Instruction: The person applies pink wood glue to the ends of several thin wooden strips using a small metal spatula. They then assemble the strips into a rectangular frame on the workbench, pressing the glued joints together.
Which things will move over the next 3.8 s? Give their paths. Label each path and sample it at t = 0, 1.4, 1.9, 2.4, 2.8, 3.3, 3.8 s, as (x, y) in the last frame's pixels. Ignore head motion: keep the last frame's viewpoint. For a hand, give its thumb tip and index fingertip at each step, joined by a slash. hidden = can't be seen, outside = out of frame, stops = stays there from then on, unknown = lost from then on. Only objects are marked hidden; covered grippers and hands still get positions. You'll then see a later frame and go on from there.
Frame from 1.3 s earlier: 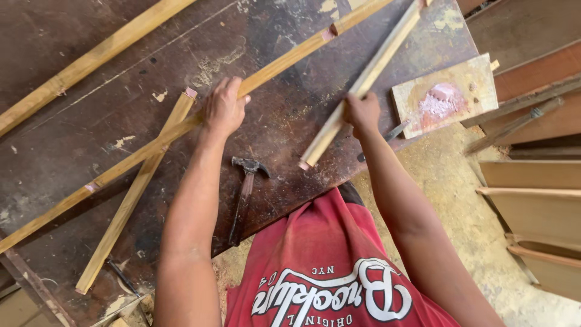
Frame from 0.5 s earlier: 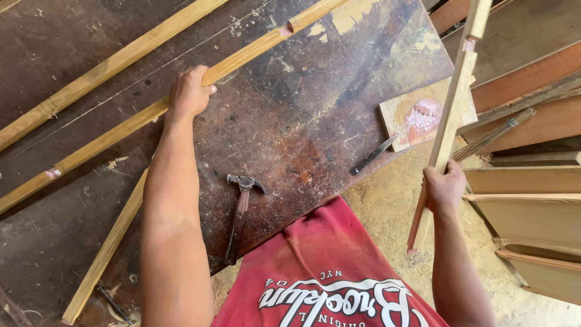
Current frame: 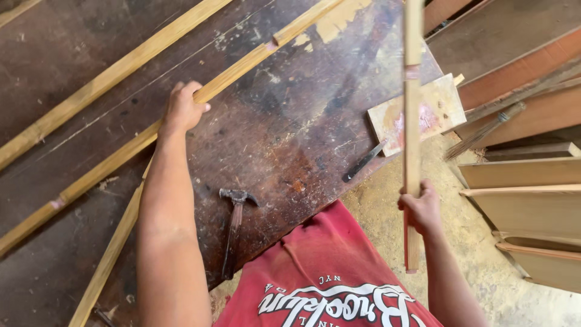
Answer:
long notched wooden strip: (174, 116) (178, 126) (177, 129) (177, 127) stops
short notched wooden strip: (412, 100) (312, 74) (312, 73) (313, 72) (316, 72) (315, 69) (310, 76)
left hand: (210, 105)/(203, 87) (226, 106)/(214, 99) (224, 103)/(212, 97) (225, 103)/(209, 95) (226, 103)/(212, 95) stops
right hand: (401, 197)/(409, 186) (339, 137)/(344, 132) (341, 131)/(346, 127) (342, 130)/(347, 124) (341, 129)/(346, 124) (344, 127)/(349, 121) (334, 133)/(342, 127)

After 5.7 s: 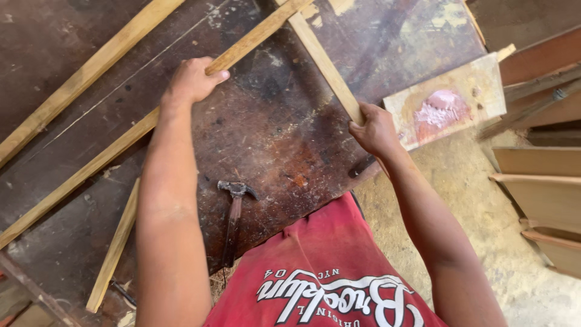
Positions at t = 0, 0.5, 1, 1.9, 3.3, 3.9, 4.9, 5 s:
short notched wooden strip: (320, 56) (320, 68) (334, 75) (339, 70) (304, 104) stops
small metal spatula with black handle: (367, 163) (367, 163) (381, 158) (551, 112) (397, 111) (357, 117) hidden hidden
claw hammer: (233, 215) (233, 215) (233, 215) (233, 215) (233, 215) (247, 204) (324, 117) (324, 117)
orange-handled pincers: hidden hidden (206, 270) (206, 270) (206, 270) (211, 253) (262, 179) (264, 176)
thin black pen: (124, 294) (124, 294) (124, 294) (124, 294) (124, 294) (124, 294) (153, 292) (164, 295)
left hand: (225, 75)/(216, 72) (331, 126)/(332, 120) (355, 116)/(359, 114) (364, 118)/(354, 127) (237, 243)/(230, 235) (224, 256)/(200, 245) (179, 281)/(179, 285) (188, 281)/(187, 283)
right hand: (352, 121)/(354, 102) (342, 114)/(352, 109) (382, 148)/(376, 141) (517, 104)/(516, 105) (411, 92)/(409, 79) (267, 205)/(268, 189) (240, 199)/(247, 189) (209, 214)/(211, 200)

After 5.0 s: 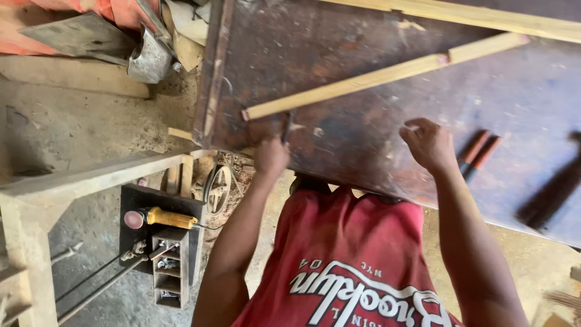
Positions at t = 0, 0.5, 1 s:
long notched wooden strip: (499, 20) (499, 20) (425, 19)
thin black pen: (287, 128) (213, 79) hidden
left hand: (286, 138)/(278, 138) (219, 99)/(212, 102) outside
right hand: (402, 127)/(408, 120) (353, 71)/(357, 71) (366, 79)/(377, 75)

